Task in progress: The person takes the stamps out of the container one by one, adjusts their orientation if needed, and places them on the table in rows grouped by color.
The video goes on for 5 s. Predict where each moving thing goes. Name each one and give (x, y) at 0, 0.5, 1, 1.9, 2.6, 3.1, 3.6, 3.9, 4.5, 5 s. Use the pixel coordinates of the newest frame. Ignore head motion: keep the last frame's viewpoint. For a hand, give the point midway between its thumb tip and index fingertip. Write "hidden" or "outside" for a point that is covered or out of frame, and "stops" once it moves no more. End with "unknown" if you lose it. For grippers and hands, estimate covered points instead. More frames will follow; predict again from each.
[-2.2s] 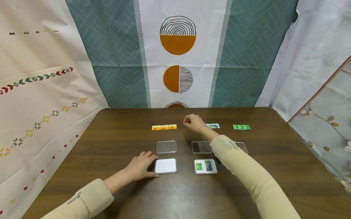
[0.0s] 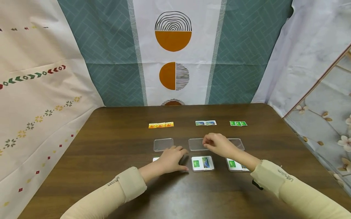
small green stamp: (196, 164) (196, 164) (196, 164) (196, 164) (196, 164) (196, 163) (196, 164) (195, 164) (198, 161) (200, 156)
right hand: (203, 146) (202, 153) (198, 161) (197, 165) (196, 165) (197, 164) (198, 163) (197, 162) (198, 158) (200, 155)

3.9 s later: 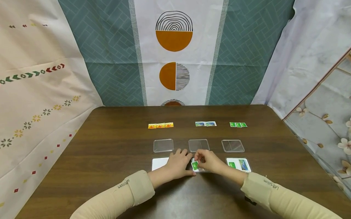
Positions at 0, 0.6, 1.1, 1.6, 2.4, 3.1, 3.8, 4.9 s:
small green stamp: (195, 165) (198, 162) (200, 158) (202, 150) (209, 138) (217, 127) (226, 120) (228, 123)
right hand: (197, 163) (198, 160) (200, 156) (202, 149) (209, 137) (218, 125) (227, 118) (229, 121)

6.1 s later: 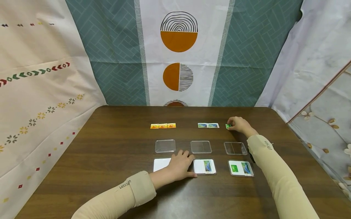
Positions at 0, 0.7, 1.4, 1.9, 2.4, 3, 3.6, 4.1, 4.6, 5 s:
right hand: (227, 127) (230, 127) (230, 126) (232, 126) (230, 130) (222, 142) (214, 155) (209, 163) stops

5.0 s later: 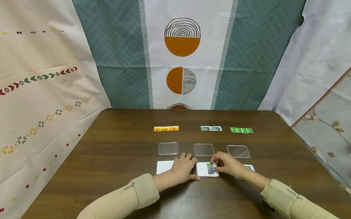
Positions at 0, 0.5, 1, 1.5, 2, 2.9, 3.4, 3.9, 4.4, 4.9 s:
blue landscape stamp: (211, 169) (211, 169) (211, 169) (212, 170) (211, 170) (212, 160) (212, 154) (209, 145) (204, 132) (198, 127)
right hand: (211, 168) (211, 167) (212, 167) (211, 166) (209, 165) (208, 156) (209, 150) (206, 142) (201, 130) (196, 124)

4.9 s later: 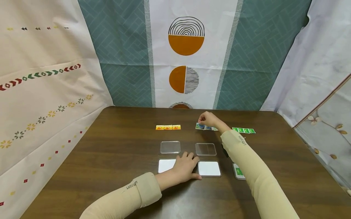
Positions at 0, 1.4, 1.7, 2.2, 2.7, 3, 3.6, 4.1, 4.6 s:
right hand: (198, 124) (194, 125) (193, 125) (194, 124) (197, 124) (198, 124) (203, 124) (207, 125) (209, 128)

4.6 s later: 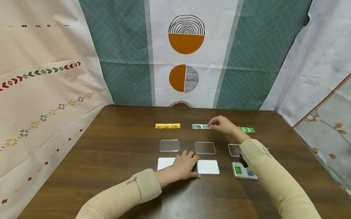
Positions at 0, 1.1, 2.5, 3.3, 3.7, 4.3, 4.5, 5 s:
left hand: (198, 168) (200, 166) (234, 167) (236, 169) (236, 170) stops
right hand: (208, 127) (230, 148) (249, 168) (248, 171) stops

